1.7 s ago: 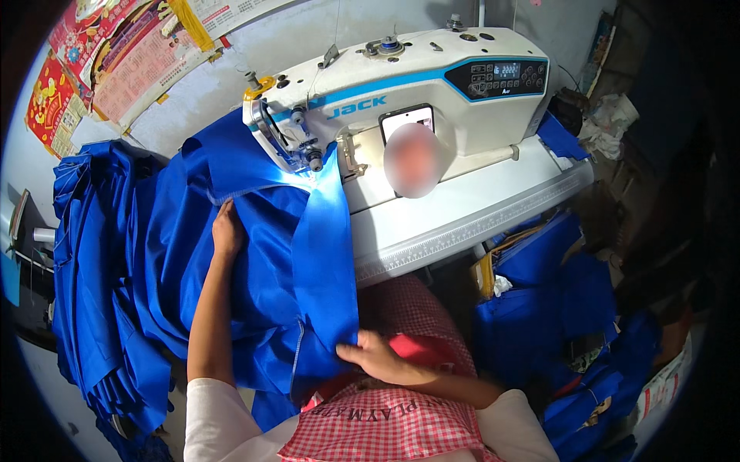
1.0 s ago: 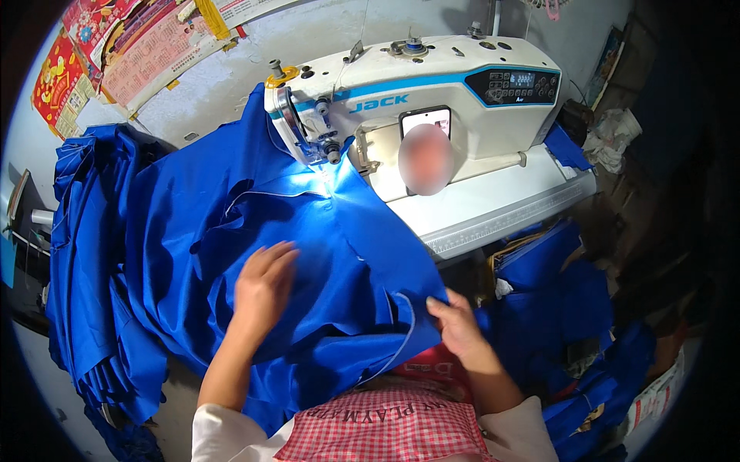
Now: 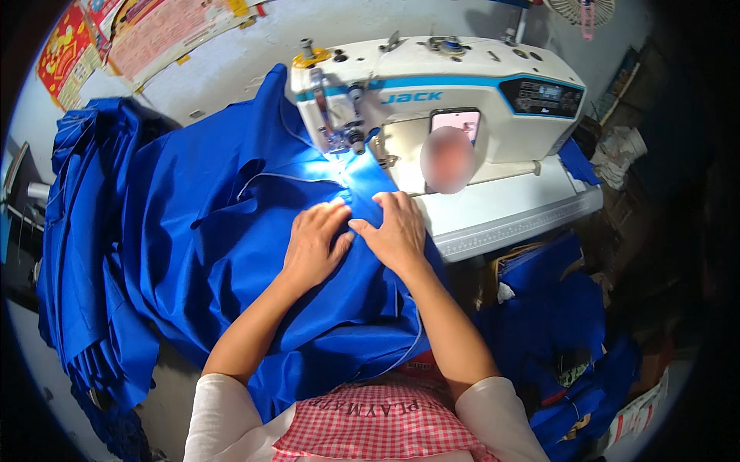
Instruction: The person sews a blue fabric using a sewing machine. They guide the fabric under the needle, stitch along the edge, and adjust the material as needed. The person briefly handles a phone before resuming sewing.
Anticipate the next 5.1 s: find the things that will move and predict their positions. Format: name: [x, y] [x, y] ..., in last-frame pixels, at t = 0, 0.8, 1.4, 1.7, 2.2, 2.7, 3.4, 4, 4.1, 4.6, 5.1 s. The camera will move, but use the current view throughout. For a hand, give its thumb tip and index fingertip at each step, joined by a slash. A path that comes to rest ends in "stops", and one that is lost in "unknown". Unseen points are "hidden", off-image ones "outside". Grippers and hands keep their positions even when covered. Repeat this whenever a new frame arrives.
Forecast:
blue fabric garment: [277, 237] [268, 238] [270, 237] [270, 237] [271, 240] [272, 240] [269, 238] [263, 230] [263, 229] [270, 239] [271, 233]
left hand: [349, 240]/[345, 212] [353, 221]/[351, 199] [349, 227]/[354, 209] [345, 227]/[349, 209] [350, 222]/[354, 199] [349, 222]/[353, 203] [344, 213]/[349, 193] [337, 202]/[344, 188] [335, 200]/[343, 187] [247, 318]/[233, 295] [273, 167]/[268, 154]
right hand: [357, 219]/[378, 199] [367, 211]/[376, 205] [367, 210]/[368, 206] [362, 205]/[366, 202] [365, 198]/[374, 200] [361, 198]/[367, 193] [357, 208]/[357, 203] [351, 204]/[353, 202] [350, 202]/[352, 199] [421, 284]/[427, 278] [406, 291]/[399, 285]

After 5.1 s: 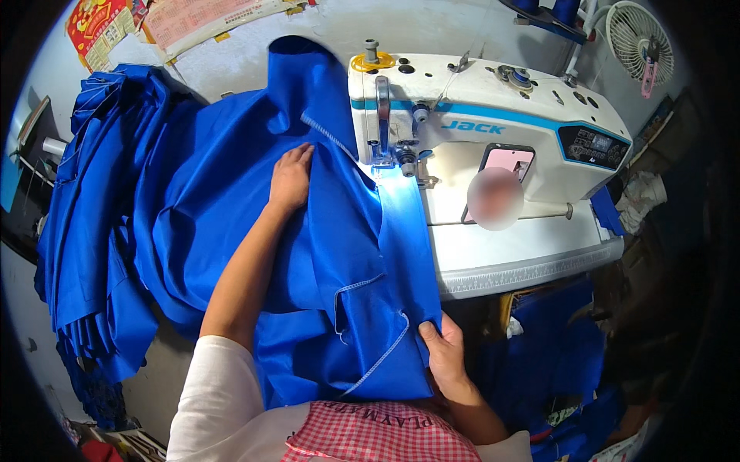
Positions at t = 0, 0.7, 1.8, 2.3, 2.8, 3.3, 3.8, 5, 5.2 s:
blue fabric garment: [295, 234] [280, 246] [286, 249] [287, 247] [285, 241] [285, 241] [285, 241] [281, 235] [282, 234]
left hand: [305, 164]/[301, 149] [371, 222]/[370, 217] [380, 218]/[391, 207] [382, 223]/[393, 216] [370, 215]/[375, 205] [373, 222]/[381, 205] [371, 238]/[378, 219] [352, 204]/[353, 195] [367, 233]/[366, 219]
right hand: [425, 319]/[418, 310] [421, 341]/[413, 331] [382, 242]/[403, 230] [400, 238]/[403, 230] [393, 241]/[392, 231] [387, 238]/[389, 240] [385, 237]/[390, 235] stops

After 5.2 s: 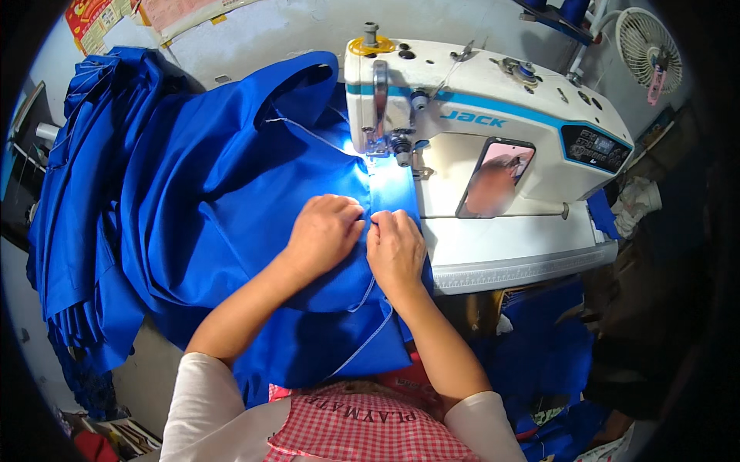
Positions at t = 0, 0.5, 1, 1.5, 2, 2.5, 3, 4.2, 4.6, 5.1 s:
blue fabric garment: [271, 223] [269, 225] [269, 221] [289, 215] [275, 215] [276, 221] [279, 219] [276, 214] stops
small white label: hidden hidden hidden hidden [592, 235] [596, 237] [595, 237] [376, 268] [385, 274] [414, 276]
left hand: [358, 224]/[358, 210] [367, 229]/[374, 206] [361, 217]/[368, 198] [353, 209]/[366, 198] [352, 210]/[364, 195] [354, 213]/[365, 195] [353, 211]/[366, 196] [375, 271]/[371, 269] [380, 275]/[375, 272] [400, 286]/[399, 276]
right hand: [375, 224]/[380, 222] [375, 225]/[379, 220] [371, 213]/[376, 211] [434, 258]/[436, 251] [595, 237]/[600, 238] [602, 236]/[602, 238] [603, 240]/[602, 241] [384, 265]/[384, 265] [400, 272]/[402, 271] [418, 277]/[415, 277]

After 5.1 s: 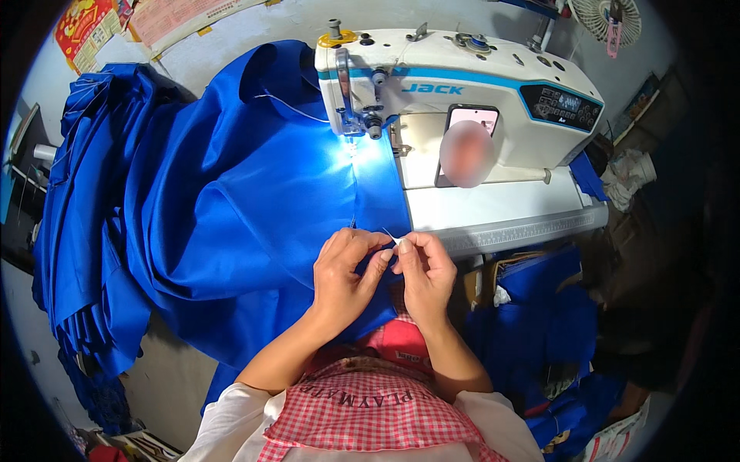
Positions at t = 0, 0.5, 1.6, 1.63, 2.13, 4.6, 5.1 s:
small white label: [397, 240] [389, 238] [372, 277] [371, 277] [280, 240] hidden [307, 181]
left hand: [384, 251]/[382, 241] [385, 245]/[384, 238] [371, 257]/[373, 272] [371, 258]/[372, 272] [275, 235]/[279, 241] unknown
right hand: [400, 240]/[398, 242] [390, 245]/[392, 243] [383, 271]/[386, 269] [382, 271]/[385, 269] [406, 285]/[414, 272] [359, 175]/[360, 174] [351, 178]/[358, 170]

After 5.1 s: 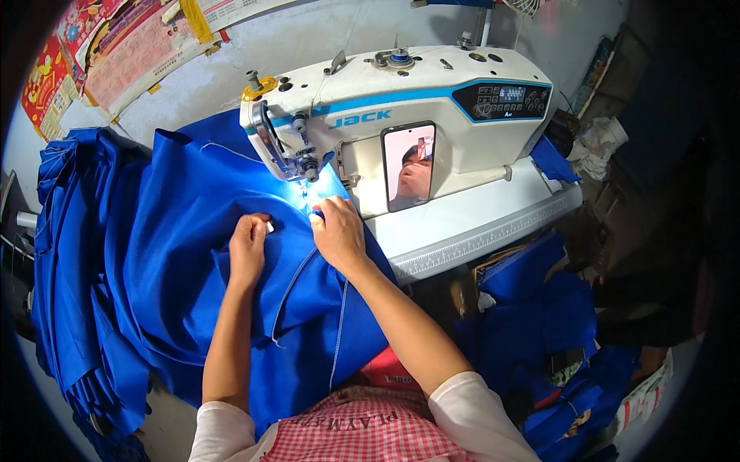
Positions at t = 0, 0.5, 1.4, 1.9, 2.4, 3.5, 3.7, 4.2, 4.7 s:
small white label: [269, 226] [265, 260] [295, 214] [307, 204] [304, 209] [314, 200] hidden hidden hidden
left hand: [258, 218]/[265, 221] [255, 252]/[261, 258] [287, 207]/[293, 214] [307, 206]/[307, 214] [296, 208]/[295, 211] [310, 200]/[310, 209] [302, 211]/[303, 202] [309, 223]/[313, 207] [311, 227]/[316, 216]
right hand: [312, 217]/[317, 207] [307, 229]/[322, 211] [326, 215]/[333, 219] [329, 217]/[335, 215] [322, 219]/[325, 211] [321, 223]/[321, 217] [320, 223]/[322, 217] [321, 226]/[323, 225] [318, 229]/[325, 228]

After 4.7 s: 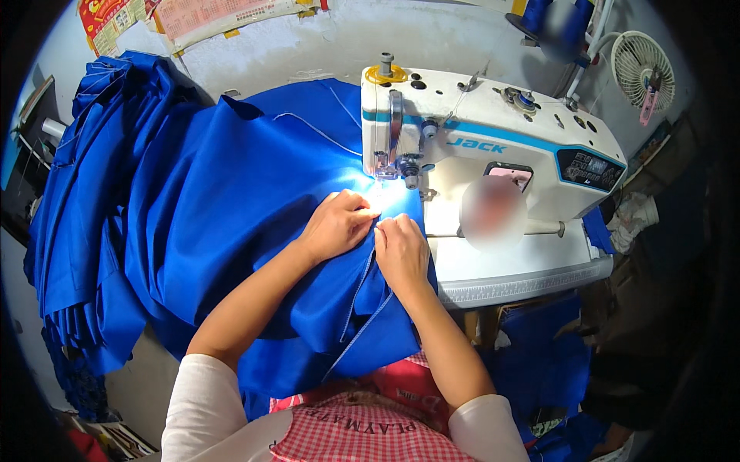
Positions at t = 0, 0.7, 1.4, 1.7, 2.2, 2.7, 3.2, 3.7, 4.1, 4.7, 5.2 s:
blue fabric garment: [277, 233] [290, 228] [289, 223] [280, 235] [281, 232] [280, 235] [281, 234] [278, 234] [284, 230] stops
left hand: [368, 226]/[376, 217] [255, 310]/[254, 291] [310, 177]/[313, 160] [232, 172]/[235, 166] [356, 247]/[355, 242] [372, 282]/[378, 262] [380, 280]/[389, 259] [352, 254]/[353, 250] [369, 240]/[377, 226] [373, 228]/[380, 218] [371, 224]/[381, 218]
right hand: [376, 232]/[384, 232] [390, 327]/[412, 292] [393, 332]/[382, 327] [412, 330]/[411, 312] [370, 259]/[383, 260] [375, 228]/[390, 225] [388, 229]/[394, 222] [393, 235]/[398, 230] [386, 241]/[391, 237] [378, 243]/[390, 240] [389, 241]/[392, 237]

